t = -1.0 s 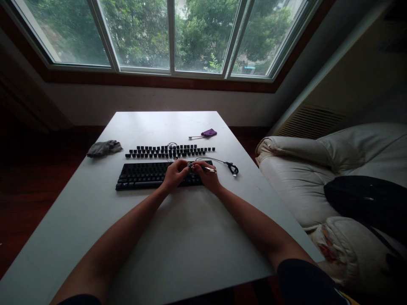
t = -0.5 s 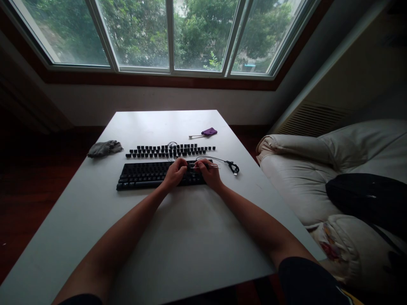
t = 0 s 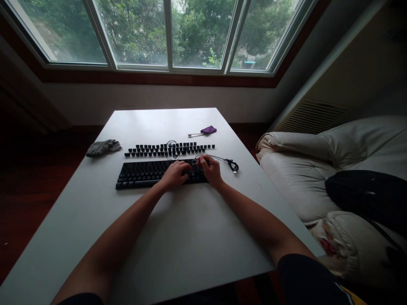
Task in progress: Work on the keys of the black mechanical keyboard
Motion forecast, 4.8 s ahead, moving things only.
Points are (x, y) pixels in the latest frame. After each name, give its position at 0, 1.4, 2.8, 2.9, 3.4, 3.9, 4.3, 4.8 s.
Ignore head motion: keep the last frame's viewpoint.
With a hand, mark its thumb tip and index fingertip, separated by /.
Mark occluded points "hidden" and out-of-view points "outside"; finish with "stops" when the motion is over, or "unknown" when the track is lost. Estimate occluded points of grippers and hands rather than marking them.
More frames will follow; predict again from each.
black keycap: hidden hidden hidden hidden hidden (190, 162) (189, 162) (200, 155)
left hand: (186, 175)/(192, 172) (180, 167)/(182, 164) (181, 166)/(183, 162) (181, 164)/(183, 158) (184, 159)/(186, 154) (189, 166)/(188, 160) (190, 168)/(188, 163) (193, 174)/(193, 170)
right hand: (202, 158)/(198, 160) (202, 157)/(199, 160) (201, 158)/(197, 161) (201, 159)/(197, 161) (203, 158)/(200, 163) (193, 166)/(193, 161) (192, 167)/(191, 163) (203, 158)/(203, 154)

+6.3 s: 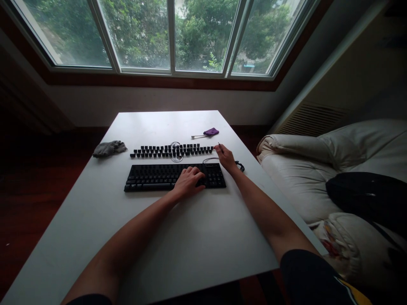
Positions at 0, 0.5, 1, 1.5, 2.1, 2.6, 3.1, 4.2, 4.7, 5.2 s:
metal keycap puller: (221, 148) (224, 163) (220, 167) (220, 167) (220, 167) (219, 167) (220, 167) (223, 155) (217, 148) (218, 151)
right hand: (217, 148)/(214, 149) (219, 162)/(218, 165) (216, 168)/(221, 171) (216, 168)/(221, 170) (217, 168)/(221, 171) (217, 168)/(221, 171) (215, 167)/(221, 172) (220, 156)/(224, 160) (214, 149)/(219, 152) (216, 152)/(220, 154)

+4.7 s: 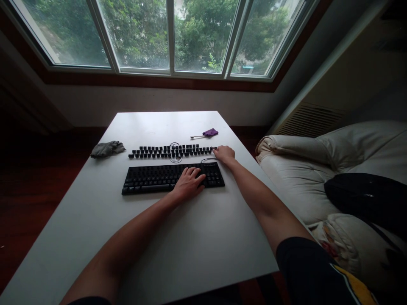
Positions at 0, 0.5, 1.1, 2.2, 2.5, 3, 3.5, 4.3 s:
black mechanical keyboard: (173, 178) (173, 181) (175, 190) (172, 191) (169, 191) (171, 190) (175, 194) (175, 194)
metal keycap puller: (217, 149) (218, 152) (218, 152) (224, 170) (221, 169) (224, 168) (239, 159) (143, 177)
left hand: (204, 186)/(206, 176) (205, 189)/(207, 180) (209, 199)/(210, 188) (134, 172)/(135, 169) (131, 170)/(134, 168) (128, 167)/(131, 166) (129, 164)/(136, 164) (138, 179)/(141, 174)
right hand: (213, 149)/(218, 152) (215, 153)/(219, 155) (215, 153)/(219, 154) (222, 170)/(222, 172) (219, 170)/(219, 171) (222, 169)/(220, 171) (238, 160)/(229, 164) (141, 178)/(144, 178)

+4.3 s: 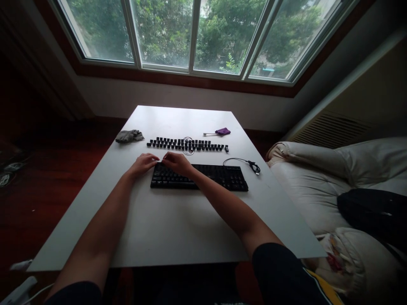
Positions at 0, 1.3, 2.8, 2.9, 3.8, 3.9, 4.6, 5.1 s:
metal keycap puller: (163, 161) (159, 156) (157, 158) (156, 158) (157, 161) (161, 160) (164, 156) (170, 156)
black keycap: hidden hidden hidden hidden hidden hidden (161, 155) (152, 152)
left hand: (156, 163)/(158, 160) (158, 162)/(158, 161) (158, 160)/(158, 160) (158, 161)/(158, 160) (158, 160)/(159, 159) (158, 160)/(159, 159) (161, 154)/(160, 157) (151, 151)/(151, 152)
right hand: (162, 161)/(164, 162) (158, 158)/(156, 155) (155, 158)/(157, 162) (154, 162)/(155, 163) (154, 165)/(157, 163) (159, 157)/(161, 157) (164, 156)/(164, 153) (169, 155)/(168, 153)

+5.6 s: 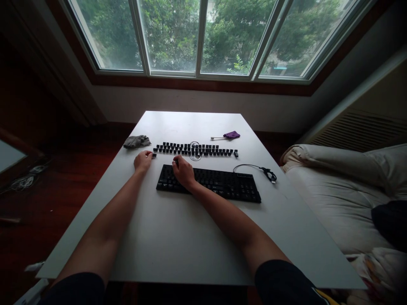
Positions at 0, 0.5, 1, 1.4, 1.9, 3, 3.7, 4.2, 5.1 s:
left hand: (153, 154)/(153, 154) (153, 152)/(153, 151) (154, 153)/(155, 150) (153, 153)/(155, 150) (162, 160)/(164, 159) (168, 180)/(169, 179) stops
right hand: (175, 162)/(174, 160) (174, 162)/(174, 160) (174, 161)/(175, 162) (168, 166)/(171, 168) (168, 164)/(170, 168) (178, 156)/(180, 163) stops

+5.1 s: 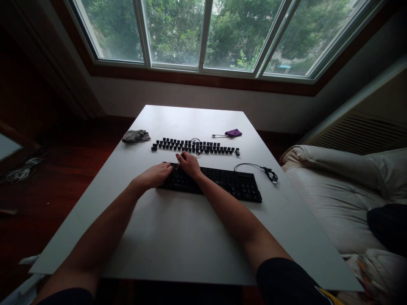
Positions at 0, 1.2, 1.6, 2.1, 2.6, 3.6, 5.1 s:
metal keycap puller: (179, 163) (182, 158) (180, 155) (176, 157) (177, 156) (178, 154) (186, 148)
black keycap: hidden hidden (177, 155) (172, 155) (170, 153) (167, 156) (166, 160)
left hand: (165, 175)/(170, 175) (167, 175)/(169, 175) (166, 161)/(166, 161) (172, 157)/(174, 152) (171, 155)/(172, 148) (168, 154)/(168, 155) (173, 163)/(172, 163)
right hand: (177, 154)/(179, 159) (180, 151)/(181, 157) (177, 155)/(178, 154) (178, 159)/(176, 159) (180, 156)/(177, 155) (184, 152)/(180, 152) (183, 149)/(183, 147)

